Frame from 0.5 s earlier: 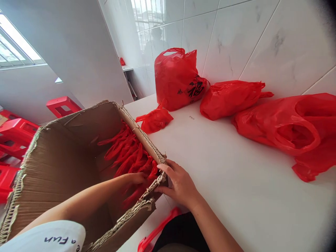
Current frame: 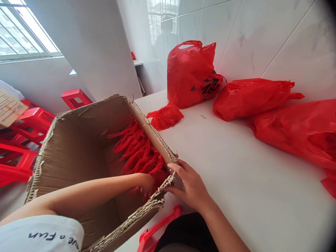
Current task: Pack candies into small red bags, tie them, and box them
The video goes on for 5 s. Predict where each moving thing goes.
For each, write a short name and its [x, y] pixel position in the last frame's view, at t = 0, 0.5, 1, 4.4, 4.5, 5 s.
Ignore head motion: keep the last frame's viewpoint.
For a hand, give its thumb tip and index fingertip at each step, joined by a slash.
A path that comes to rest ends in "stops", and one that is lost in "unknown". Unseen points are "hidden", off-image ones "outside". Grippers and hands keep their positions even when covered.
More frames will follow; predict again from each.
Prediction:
small tied red bag: hidden [152, 172] [153, 182] [153, 182] [153, 182] hidden
small tied red bag: [166, 117] [166, 117] [166, 117] hidden [139, 141] hidden
right hand: [167, 188]/[168, 166] [165, 188]/[167, 166] [165, 189]/[167, 166] [165, 188]/[166, 164] [172, 187]/[170, 163] outside

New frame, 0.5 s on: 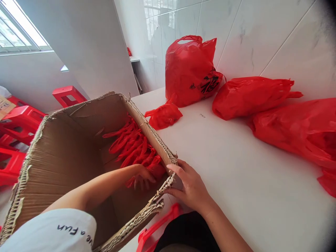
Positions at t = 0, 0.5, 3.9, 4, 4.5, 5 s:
small tied red bag: [151, 173] [154, 186] [154, 186] [154, 186] hidden hidden
small tied red bag: [164, 115] [164, 115] hidden [138, 141] hidden hidden
red plastic bag holding spare bags: [297, 130] [297, 130] [297, 130] [297, 130] [297, 130] [333, 134]
bunch of empty red plastic bags: [329, 181] [329, 181] [329, 181] [329, 181] [329, 181] outside
left hand: [159, 171]/[159, 170] [162, 102]/[155, 100] unknown
right hand: [166, 190]/[168, 167] [165, 191]/[168, 167] [166, 190]/[166, 165] [174, 190]/[171, 164] outside outside

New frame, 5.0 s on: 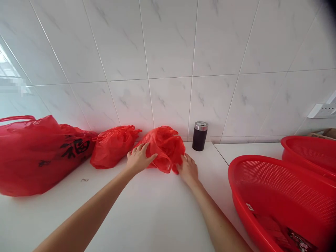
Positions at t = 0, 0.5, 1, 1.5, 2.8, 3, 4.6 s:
red plastic bag holding spare bags: [158, 147] [157, 151] [150, 145] [148, 143] stops
bunch of empty red plastic bags: [176, 150] [181, 148] [179, 142] [182, 149] [185, 150] stops
small red plastic bag: hidden hidden hidden [192, 144] [187, 176] [188, 174] [143, 222]
left hand: [155, 151]/[148, 141] [155, 155]/[149, 148] [150, 149]/[140, 139] [170, 165]/[175, 156] unknown
right hand: [179, 163]/[180, 154] [158, 157]/[163, 145] [187, 146]/[189, 144] [196, 147]/[195, 144] [249, 169]/[247, 177] [272, 168]/[264, 170] [195, 251]/[172, 213]

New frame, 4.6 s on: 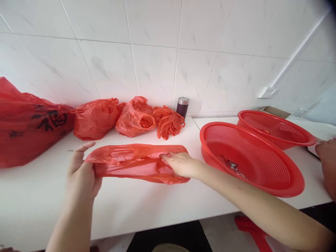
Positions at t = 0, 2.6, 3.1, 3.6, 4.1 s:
small red plastic bag: [139, 163] [188, 181] [176, 181] stops
handful of red wrapped candies: hidden [188, 147] [184, 173] stops
handful of red wrapped candies: hidden hidden hidden [212, 150] [196, 138]
left hand: [108, 157]/[103, 144] [162, 163]/[159, 146] [158, 174]/[161, 153] unknown
right hand: [176, 174]/[160, 160] [198, 152]/[188, 142] [205, 143]/[197, 134] [215, 153]/[208, 150] [202, 145]/[195, 144]

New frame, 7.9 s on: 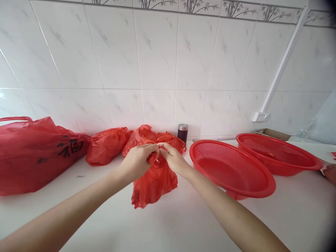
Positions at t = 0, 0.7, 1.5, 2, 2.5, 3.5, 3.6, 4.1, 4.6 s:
small red plastic bag: [153, 182] [147, 197] [150, 191] [153, 186] [147, 189] [148, 196] [144, 189] [142, 193] hidden
left hand: [150, 158]/[156, 160] [138, 176]/[145, 174] [143, 175]/[144, 176] [143, 176]/[144, 176] [123, 178]/[128, 188] [145, 183]/[149, 179] [141, 179]/[144, 177] [144, 178]/[140, 178] outside
right hand: [159, 148]/[154, 147] [164, 156]/[168, 156] [157, 175]/[158, 178] [163, 172]/[163, 175] [167, 162]/[167, 171] unknown

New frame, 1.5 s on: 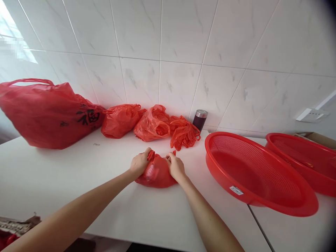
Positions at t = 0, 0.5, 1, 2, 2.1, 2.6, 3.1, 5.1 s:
small red plastic bag: [156, 172] [160, 167] [154, 171] [154, 177] [151, 171] [149, 174] outside outside
left hand: [152, 156]/[152, 156] [151, 156]/[152, 156] [131, 155]/[135, 165] [153, 164]/[157, 161] [149, 160]/[152, 159] [152, 160]/[148, 159] outside outside
right hand: [166, 159]/[166, 161] [171, 156]/[171, 159] [178, 148]/[177, 157] unknown

